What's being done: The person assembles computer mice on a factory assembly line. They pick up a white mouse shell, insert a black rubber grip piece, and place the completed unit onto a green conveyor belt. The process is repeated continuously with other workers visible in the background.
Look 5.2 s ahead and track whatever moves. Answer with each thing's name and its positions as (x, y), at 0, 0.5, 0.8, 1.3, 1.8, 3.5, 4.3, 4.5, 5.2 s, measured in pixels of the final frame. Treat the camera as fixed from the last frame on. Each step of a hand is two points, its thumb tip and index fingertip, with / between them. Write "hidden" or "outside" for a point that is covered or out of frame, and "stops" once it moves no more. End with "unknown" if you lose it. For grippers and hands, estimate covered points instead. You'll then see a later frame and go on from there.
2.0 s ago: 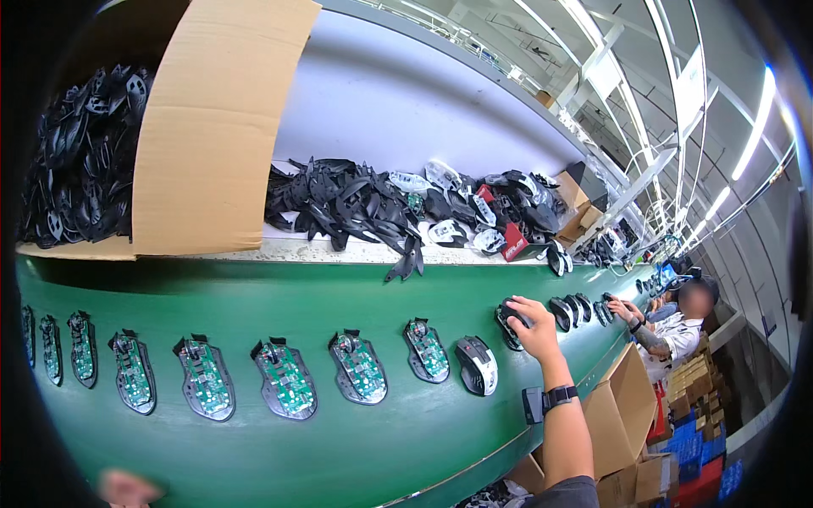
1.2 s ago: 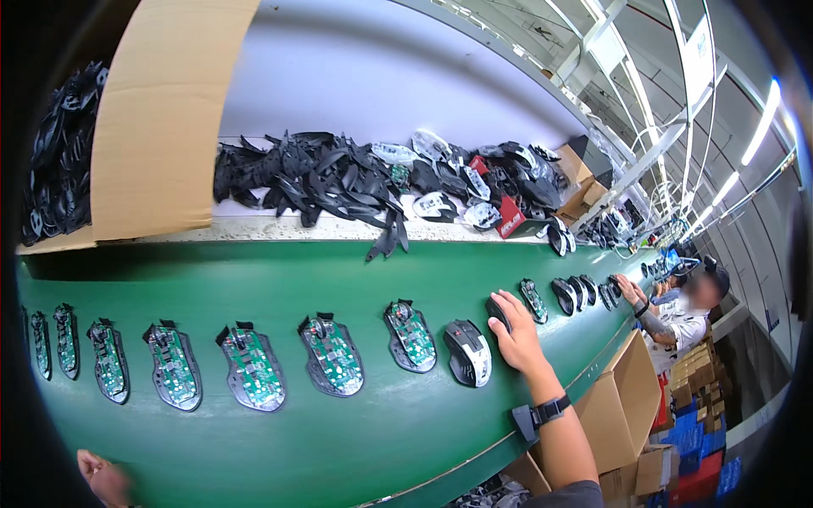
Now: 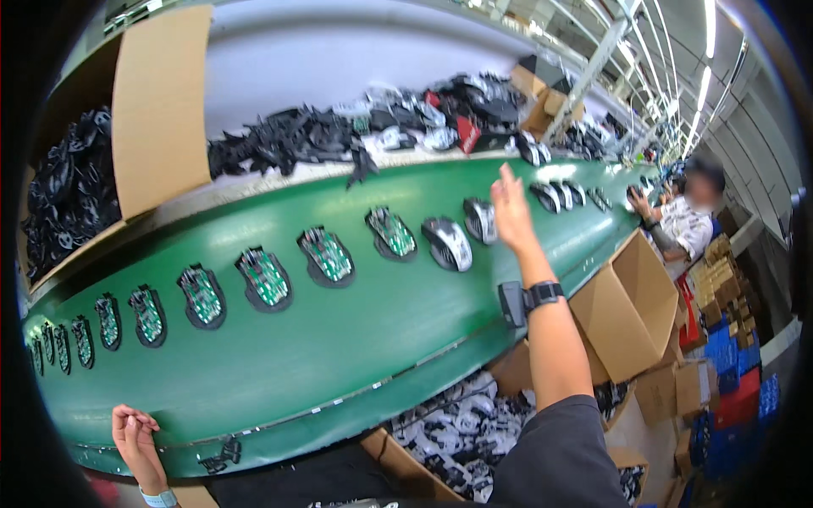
white and black mouse shell: hidden hidden (480, 382) (273, 490) (150, 476) outside outside (244, 506) outside
left hand: (128, 415)/(129, 409) (119, 423)/(118, 415) (122, 420)/(120, 413) outside/(233, 439) (127, 476)/(127, 435) outside/(210, 481) outside/(225, 469) outside/(232, 471) (225, 504)/(222, 473)
right hand: (492, 188)/(501, 171) (462, 386)/(474, 377) (480, 386)/(486, 379) (315, 475)/(286, 482) (163, 325)/(154, 320) unknown

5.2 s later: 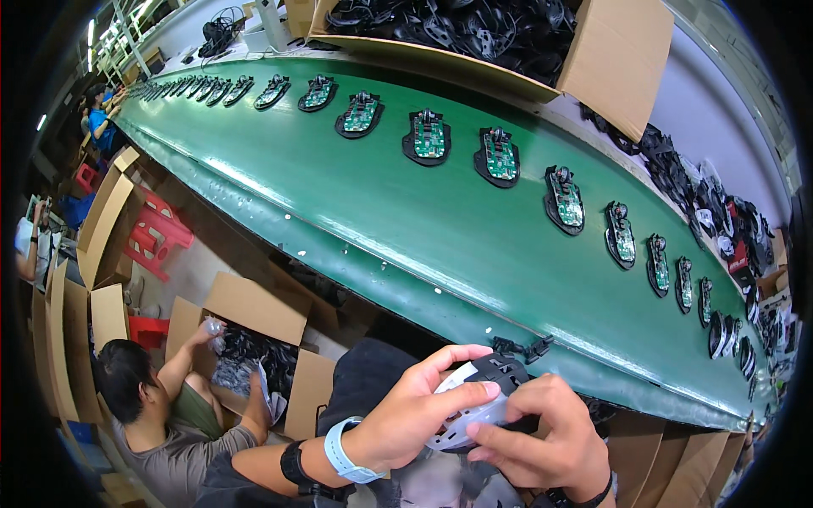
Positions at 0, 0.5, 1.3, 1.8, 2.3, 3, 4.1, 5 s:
white and black mouse shell: (478, 400) (482, 382) (392, 273) (365, 193) (415, 268) (451, 351) (480, 446) (590, 423)
black rubber grip piece: (518, 420) (496, 420) hidden hidden hidden hidden hidden hidden
black rubber grip piece: hidden hidden hidden (437, 27) (442, 267) (489, 351) hidden hidden
left hand: (489, 388)/(491, 353) (453, 433)/(452, 365) (351, 219)/(440, 259) (348, 184)/(369, 166) (414, 272)/(427, 200) (469, 392)/(459, 295) (457, 471)/(473, 436) (421, 369)/(435, 350)
right hand: (474, 457)/(472, 438) (459, 433)/(527, 346) (420, 321)/(378, 206) (438, 38)/(453, 28) (447, 298)/(441, 240) (489, 356)/(508, 321) (466, 471)/(496, 401) (614, 441)/(606, 390)

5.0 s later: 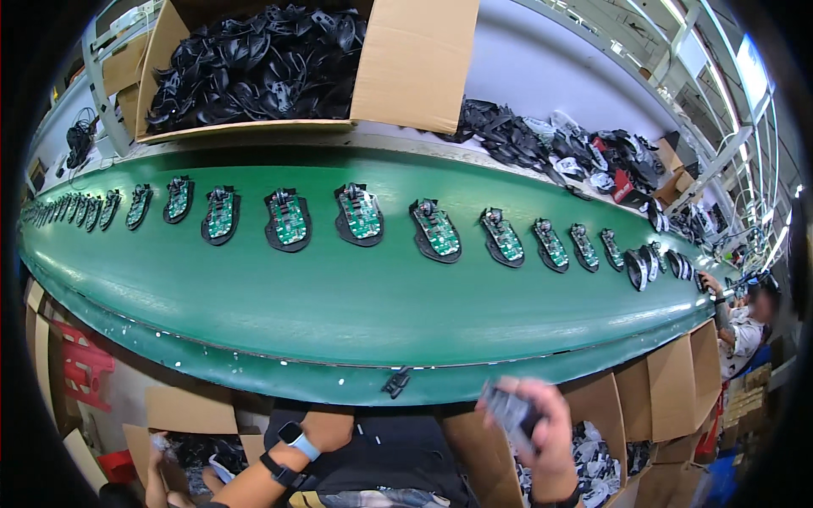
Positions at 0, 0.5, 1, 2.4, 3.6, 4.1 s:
white and black mouse shell: (513, 417) (516, 228) (507, 239) (550, 246) stops
white and black mouse shell: hidden hidden hidden hidden (548, 429) (403, 270)
white and black mouse shell: hidden hidden hidden hidden (502, 449) (286, 317)
left hand: (354, 417)/(358, 395) (358, 387)/(362, 373) (341, 387)/(346, 375) (384, 402)/(353, 374) (501, 483)/(499, 423) (291, 333)/(259, 305)
right hand: (539, 428)/(512, 386) (511, 226)/(515, 207) (494, 239)/(495, 214) (495, 442)/(495, 429) (565, 446)/(548, 376) (391, 286)/(405, 235)

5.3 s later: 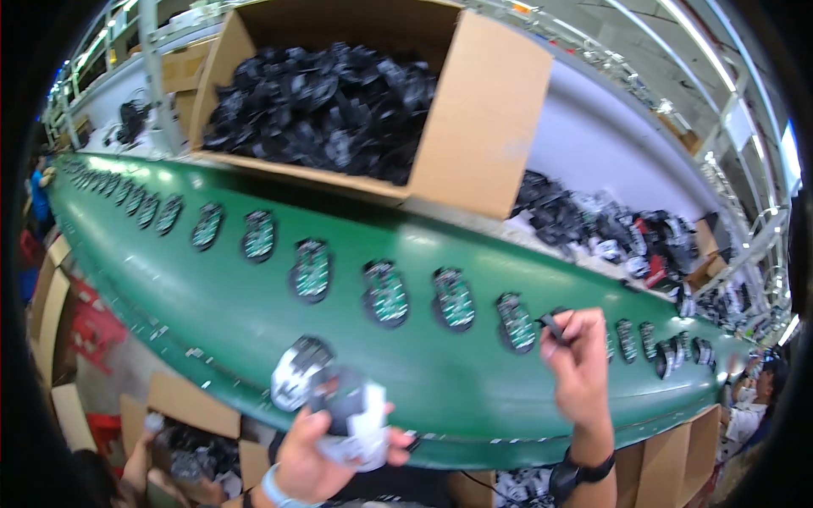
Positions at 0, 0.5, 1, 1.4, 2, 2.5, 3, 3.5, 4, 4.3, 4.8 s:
white and black mouse shell: (349, 415) (310, 456) (312, 485) (308, 479) (274, 462) (211, 356) (247, 402) (339, 480) (331, 470) hidden hidden
black rubber grip piece: (555, 326) (351, 447) (348, 482) (326, 505) hidden hidden hidden hidden hidden hidden hidden
black rubber grip piece: hidden hidden hidden hidden hidden (370, 130) (332, 357) (389, 480) hidden hidden hidden
left hand: (307, 418)/(362, 390) (286, 443)/(319, 417) (296, 470)/(340, 444) (293, 497)/(286, 452) (248, 424)/(312, 433) (199, 361)/(223, 352) (267, 411)/(254, 334) (375, 505)/(345, 422) (361, 464)/(328, 431) (302, 470)/(272, 442) outside/(308, 507)
right hand: (550, 344)/(564, 327) (350, 484)/(361, 424) (330, 506)/(337, 416) outside/(338, 451) outside/(236, 448) (363, 131)/(376, 127) (345, 361)/(315, 334) (389, 495)/(402, 466) (378, 465)/(380, 442) (319, 468)/(312, 430) outside/(347, 467)

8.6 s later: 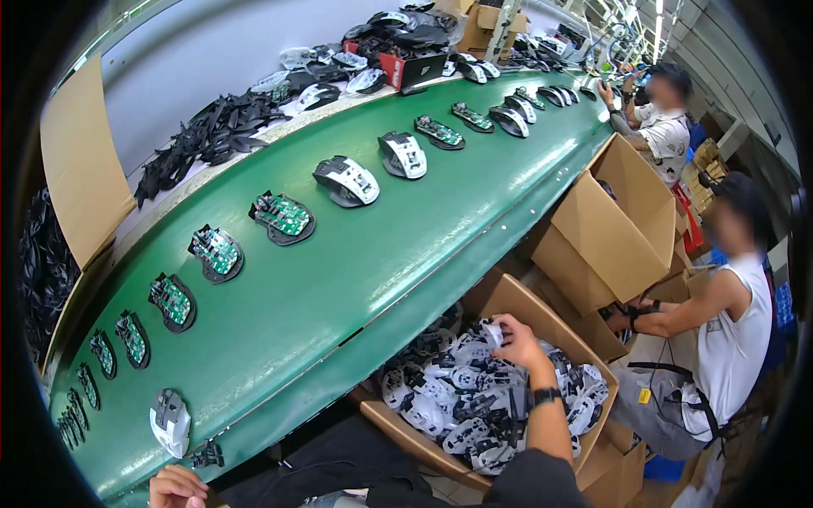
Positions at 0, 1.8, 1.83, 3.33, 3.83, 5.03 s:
white and black mouse shell: (492, 334) (136, 430) (136, 430) (168, 468) (199, 472) (102, 363)
black rubber grip piece: hidden (139, 270) (140, 326) (189, 495) hidden hidden
left hand: (196, 498)/(188, 491) (113, 433)/(130, 395) (114, 432)/(133, 397) (153, 490)/(159, 445) (183, 463)/(227, 449) (100, 360)/(88, 339)
right hand: (490, 357)/(496, 328) (142, 313)/(145, 264) (140, 354)/(141, 303) (179, 503)/(148, 440) (224, 507)/(164, 433) (73, 270)/(69, 271)

